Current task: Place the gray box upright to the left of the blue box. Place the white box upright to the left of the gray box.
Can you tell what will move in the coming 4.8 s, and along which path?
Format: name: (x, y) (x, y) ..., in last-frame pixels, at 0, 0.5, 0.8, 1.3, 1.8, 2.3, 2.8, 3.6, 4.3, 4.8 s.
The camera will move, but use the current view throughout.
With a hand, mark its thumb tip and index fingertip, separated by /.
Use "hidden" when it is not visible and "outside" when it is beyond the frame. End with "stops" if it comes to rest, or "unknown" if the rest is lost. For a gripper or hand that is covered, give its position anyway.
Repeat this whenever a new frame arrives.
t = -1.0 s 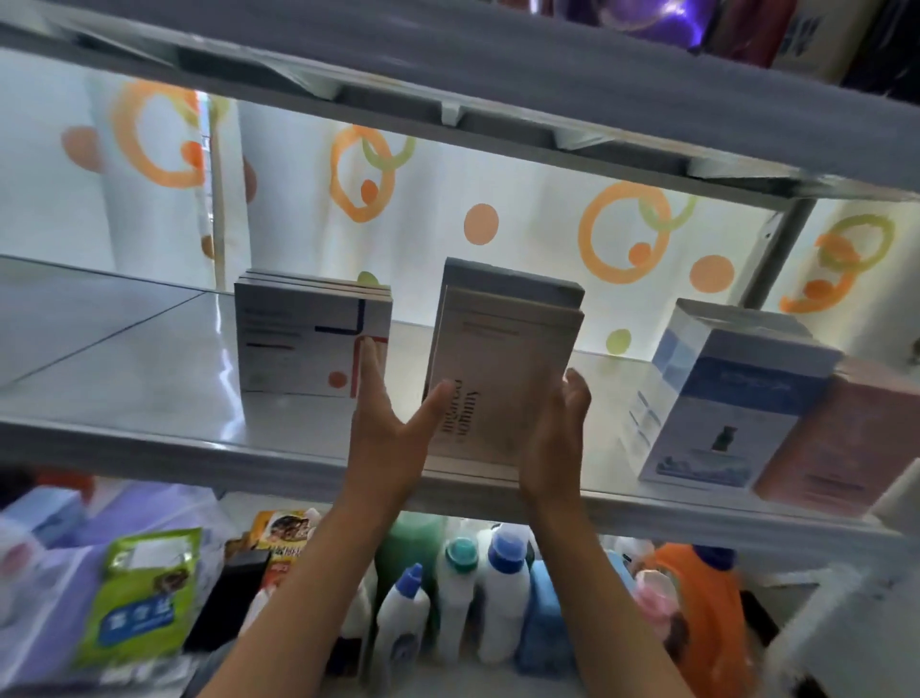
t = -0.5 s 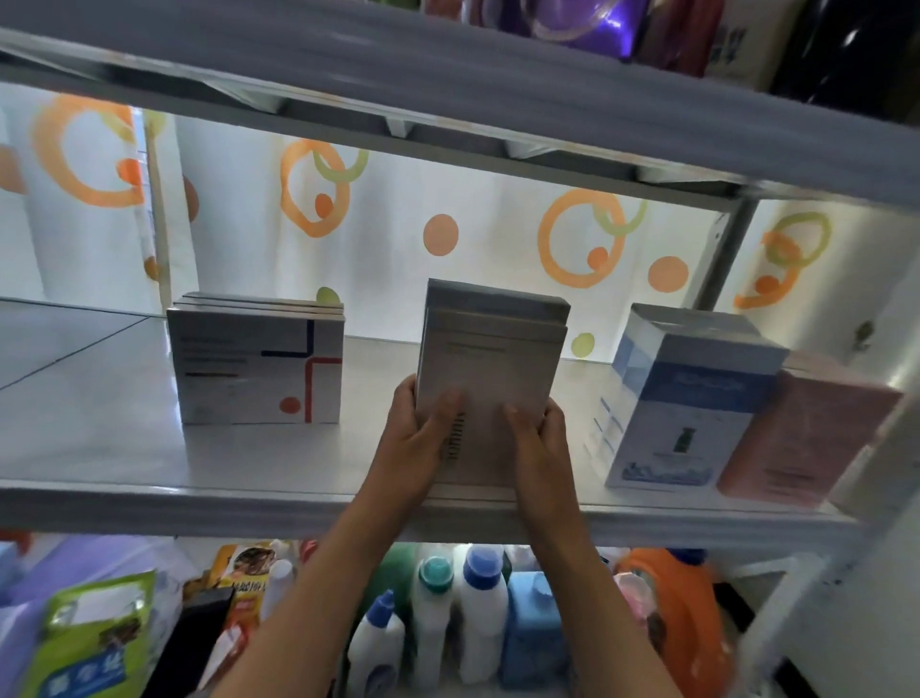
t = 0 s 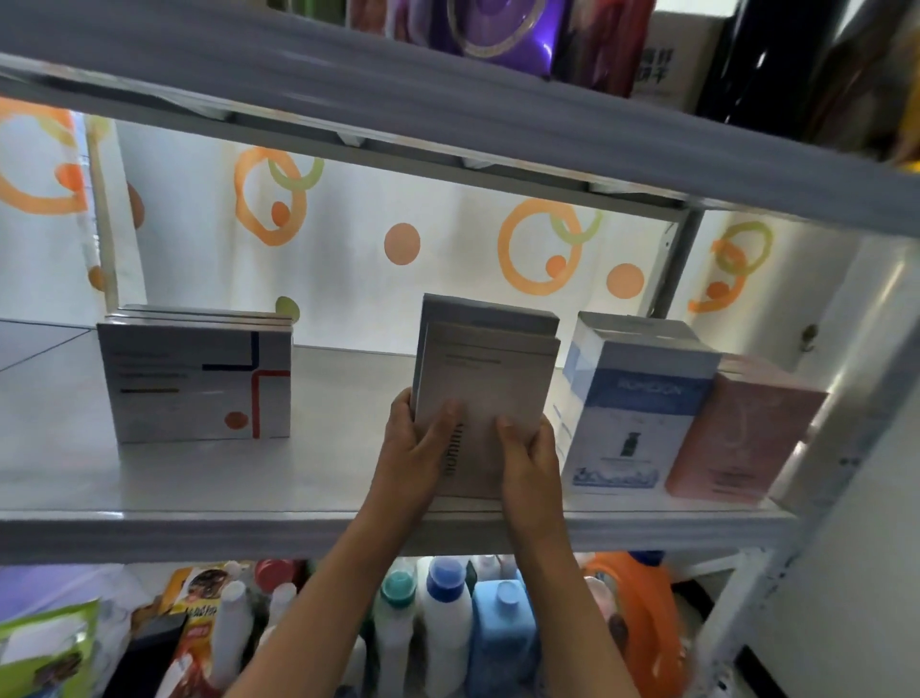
stack of tall gray boxes: (482, 402) (498, 400) (500, 401) stops
stack of white boxes with red and blue lines: (198, 379) (198, 379) (198, 379) (198, 379) (198, 379) (198, 379) (201, 377) (263, 409) (317, 424) (321, 427)
left hand: (455, 401)/(437, 385) (476, 418)/(451, 385) (480, 420)/(455, 388) (479, 424)/(452, 387) (458, 419)/(403, 377) (195, 377)/(162, 350) (143, 329)/(85, 314) (194, 357)/(228, 369) (247, 373)/(284, 380) (253, 374)/(285, 389)
right hand: (503, 413)/(516, 396) (516, 410)/(527, 393) (521, 417)/(535, 405) (521, 445)/(532, 443) (510, 473)/(526, 453) (282, 407)/(295, 384) (212, 418)/(302, 362) (282, 439)/(312, 399) (348, 445)/(361, 415) (343, 470)/(399, 419)

